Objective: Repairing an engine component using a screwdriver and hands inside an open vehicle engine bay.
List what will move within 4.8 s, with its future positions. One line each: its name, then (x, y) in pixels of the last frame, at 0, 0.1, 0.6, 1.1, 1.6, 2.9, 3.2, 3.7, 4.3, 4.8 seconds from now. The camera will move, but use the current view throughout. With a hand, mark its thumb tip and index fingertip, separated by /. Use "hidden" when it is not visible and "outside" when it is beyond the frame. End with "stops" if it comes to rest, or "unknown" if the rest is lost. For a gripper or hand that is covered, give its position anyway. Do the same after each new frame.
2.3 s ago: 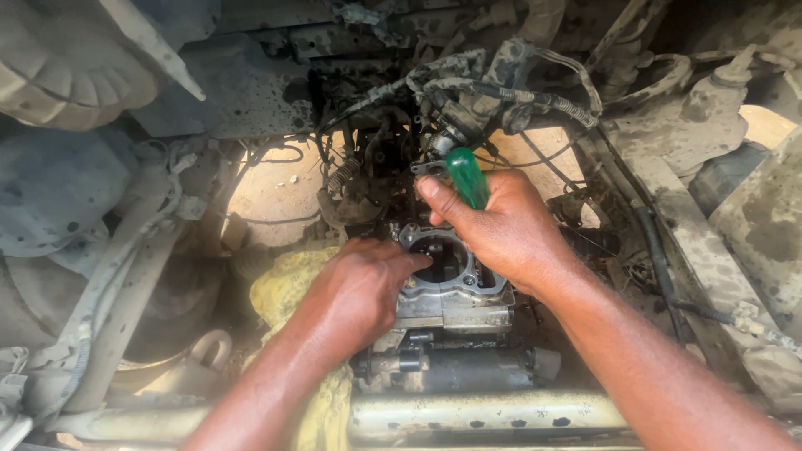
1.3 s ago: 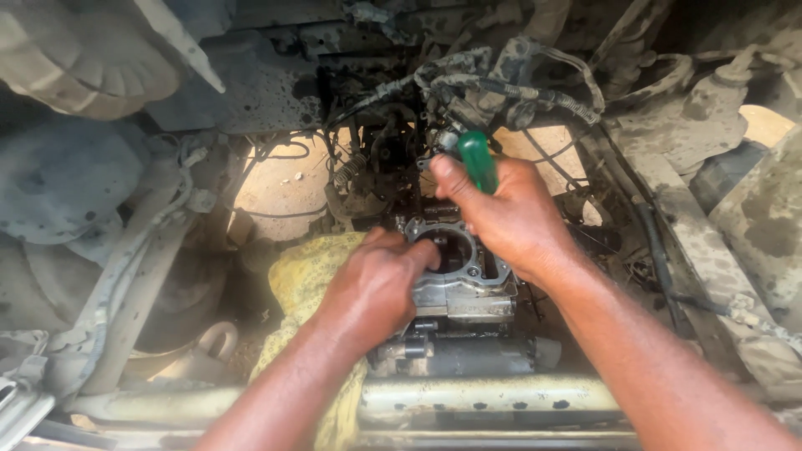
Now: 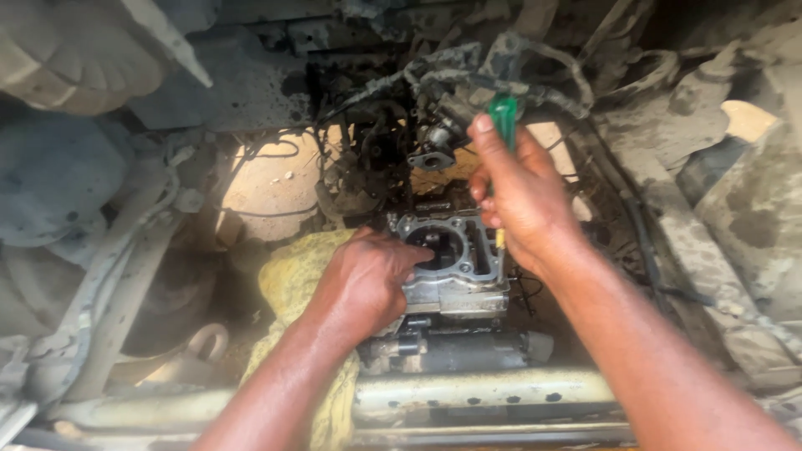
green-handled screwdriver: (503, 169) (498, 172) (519, 164) (360, 197) (268, 187) (252, 226) (258, 211) (289, 216) (255, 233) (257, 217)
yellow patterned rag: (301, 313) (296, 312) (324, 367) (292, 388) (280, 384) (271, 377) (271, 378) (272, 362) (266, 379) (255, 381)
left hand: (398, 267)/(426, 254) (394, 267)/(427, 253) (378, 250)/(380, 222) (269, 239)/(257, 213) (235, 226)/(259, 224) (212, 234)/(225, 232) (229, 246)/(245, 257) (204, 247)/(210, 231) (219, 244)/(240, 259) (228, 246)/(243, 243)
right hand: (482, 121)/(471, 135) (482, 122)/(468, 138) (501, 114)/(486, 138) (313, 215)/(310, 207) (241, 205)/(244, 204) (246, 224)/(209, 218) (252, 218)/(241, 231) (244, 208)/(259, 224) (263, 222)/(196, 218) (250, 218)/(241, 231)

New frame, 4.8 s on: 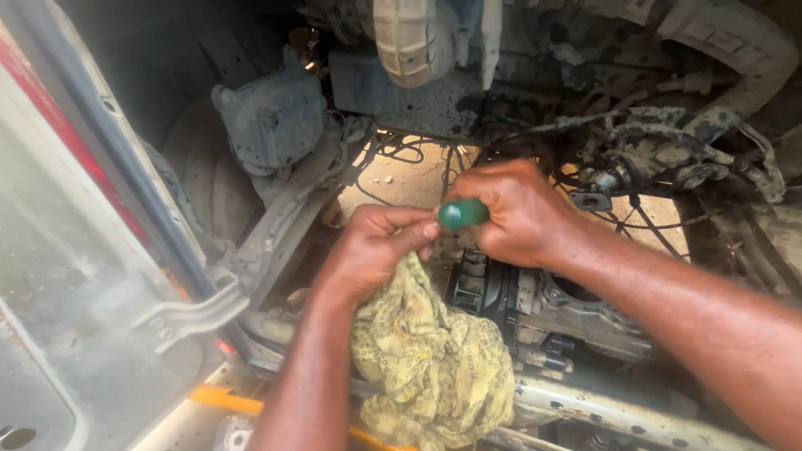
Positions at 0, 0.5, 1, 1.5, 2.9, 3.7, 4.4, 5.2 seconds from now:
green-handled screwdriver: (469, 213) (467, 212) (489, 218) (590, 213) (640, 231) (655, 235) (738, 207) (696, 215)
yellow patterned rag: (429, 353) (428, 354) (428, 336) (489, 359) (504, 338) (514, 349) (494, 357) (489, 348)
left hand: (442, 230)/(449, 231) (408, 222)/(417, 213) (373, 181)/(369, 176) (559, 269)/(526, 177) (592, 256)/(588, 236) (603, 266)/(598, 235) (540, 272)/(571, 264) (561, 289)/(570, 297)
right hand: (462, 212)/(451, 221) (435, 203)/(438, 221) (454, 246)/(456, 252) (535, 253)/(540, 252) (596, 222)/(604, 255) (609, 217)/(611, 246) (701, 176)/(685, 222) (656, 194)/(651, 236)

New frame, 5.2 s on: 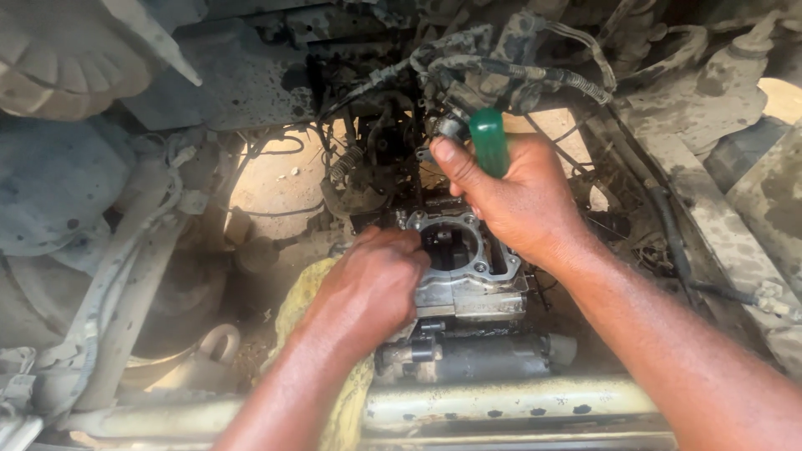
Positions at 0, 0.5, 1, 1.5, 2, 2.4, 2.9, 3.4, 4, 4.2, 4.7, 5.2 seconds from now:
green-handled screwdriver: (493, 159) (496, 156) (493, 159) (496, 158) (523, 163) (467, 184) (446, 177) (431, 181) (528, 184) (554, 179) (523, 176) (408, 236)
yellow patterned rag: (338, 370) (332, 361) (330, 355) (331, 345) (333, 359) (328, 365) (325, 371) (339, 377) (342, 387) (344, 387) (339, 372) (320, 367)
left hand: (405, 274)/(418, 278) (401, 281)/(438, 252) (400, 279)/(442, 238) (405, 283)/(447, 235) (394, 275)/(429, 209) (405, 279)/(415, 196) (397, 286)/(415, 224) (410, 284)/(418, 268) (414, 293)/(414, 275) (410, 278)/(415, 271) (360, 236)/(364, 225) (324, 232)/(337, 222)
right hand: (442, 150)/(464, 194) (441, 146)/(463, 191) (443, 149)/(463, 193) (445, 150)/(458, 186) (522, 93)/(520, 168) (434, 142)/(464, 192) (399, 171)/(436, 208) (385, 184)/(421, 215) (488, 130)/(513, 186) (532, 115)/(546, 179) (476, 150)/(463, 165) (362, 242)/(356, 229)

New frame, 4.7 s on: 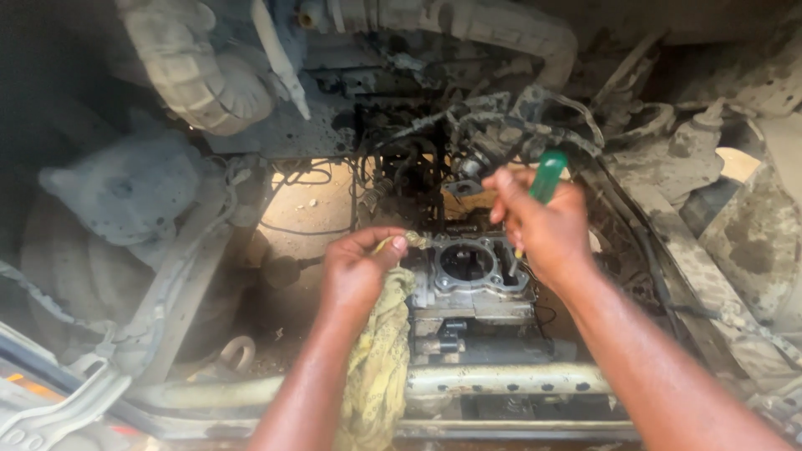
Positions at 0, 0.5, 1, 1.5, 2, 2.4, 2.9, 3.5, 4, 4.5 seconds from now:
green-handled screwdriver: (539, 198) (449, 239) (413, 199) (358, 274) (303, 286) (426, 227) (457, 219) (448, 234) (443, 240) (482, 209)
yellow patterned rag: (378, 357) (367, 347) (359, 355) (347, 349) (318, 376) (326, 359) (354, 393) stops
left hand: (402, 242)/(404, 235) (375, 236)/(384, 230) (368, 240)/(371, 216) (287, 210)/(280, 190) (246, 219)/(249, 201) (318, 225)/(319, 211) (329, 251)/(330, 239) (346, 259)/(342, 245) (350, 260)/(347, 244) (356, 258)/(357, 250)
right hand: (504, 177)/(491, 189) (411, 243)/(407, 232) (375, 208)/(389, 225) (337, 281)/(356, 297) (297, 312)/(305, 320) (419, 181)/(406, 244) (446, 209)/(446, 222) (431, 258)/(435, 240) (427, 265)/(430, 254) (480, 186)/(476, 202)

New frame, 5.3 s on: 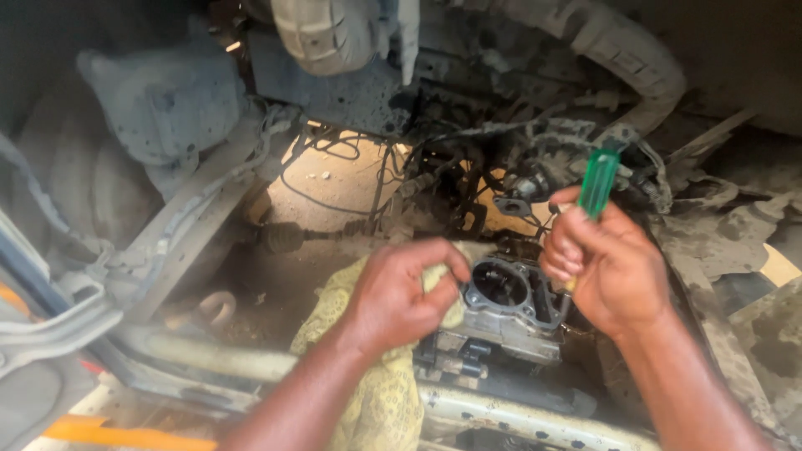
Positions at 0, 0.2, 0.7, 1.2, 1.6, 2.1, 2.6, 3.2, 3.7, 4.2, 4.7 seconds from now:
green-handled screwdriver: (586, 213) (569, 272) (592, 300) (796, 263) (653, 277) (643, 273) (604, 266) (601, 300) (609, 270) (614, 287) (619, 271)
yellow patterned rag: (376, 370) (385, 364) (448, 337) (520, 345) (494, 370) (466, 328) (462, 337) (468, 336) (454, 344) (455, 342) (464, 338)
left hand: (447, 272)/(463, 269) (471, 292)/(480, 292) (480, 238)/(486, 218) (527, 287)/(515, 190) (621, 353)/(588, 230) (543, 248)/(539, 259) (576, 281)/(573, 262) (557, 262)/(553, 270) (544, 267)/(568, 274) (561, 296)/(560, 278) (568, 286)/(556, 279)
right hand: (572, 221)/(553, 210) (518, 282)/(517, 260) (528, 291)/(532, 280) (666, 282)/(668, 275) (609, 282)/(603, 281) (592, 265)/(585, 248) (572, 264)/(575, 275) (575, 284)/(572, 265) (566, 270)/(567, 291) (571, 288)/(563, 280) (578, 262)/(575, 275)

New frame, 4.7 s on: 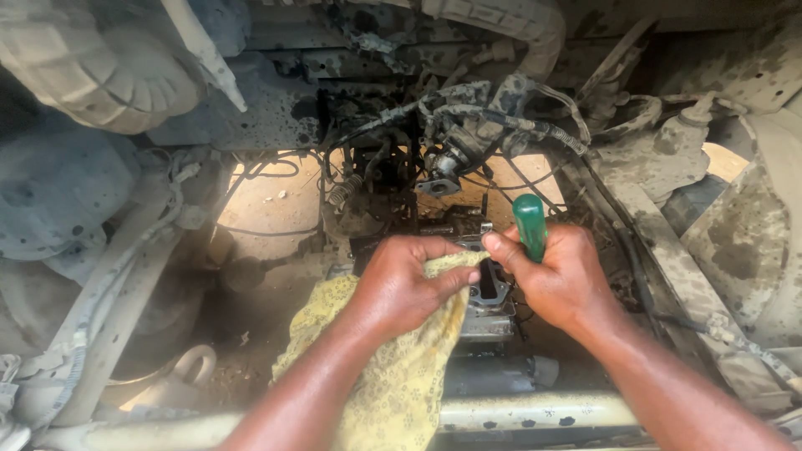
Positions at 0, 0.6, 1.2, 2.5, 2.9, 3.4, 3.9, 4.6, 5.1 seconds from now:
green-handled screwdriver: (533, 241) (527, 261) (541, 247) (542, 239) (561, 221) (552, 226) (527, 238) (508, 232) (574, 239)
yellow patterned rag: (388, 363) (389, 369) (390, 365) (398, 365) (385, 377) (375, 378) (391, 369) (377, 375) (374, 381)
left hand: (479, 276)/(472, 268) (472, 272)/(471, 253) (444, 273)/(450, 274) (466, 294)/(460, 291) (443, 305)/(469, 301) (447, 297)/(477, 269) (451, 297)/(480, 228) (448, 306)/(476, 216) (468, 301)/(479, 286)
right hand: (490, 244)/(494, 255) (492, 236)/(517, 269) (510, 223)/(517, 268) (516, 217)/(515, 246) (557, 208)/(549, 202) (539, 214)/(546, 203) (506, 243)/(517, 225) (477, 259)/(488, 241) (553, 232)/(567, 220)

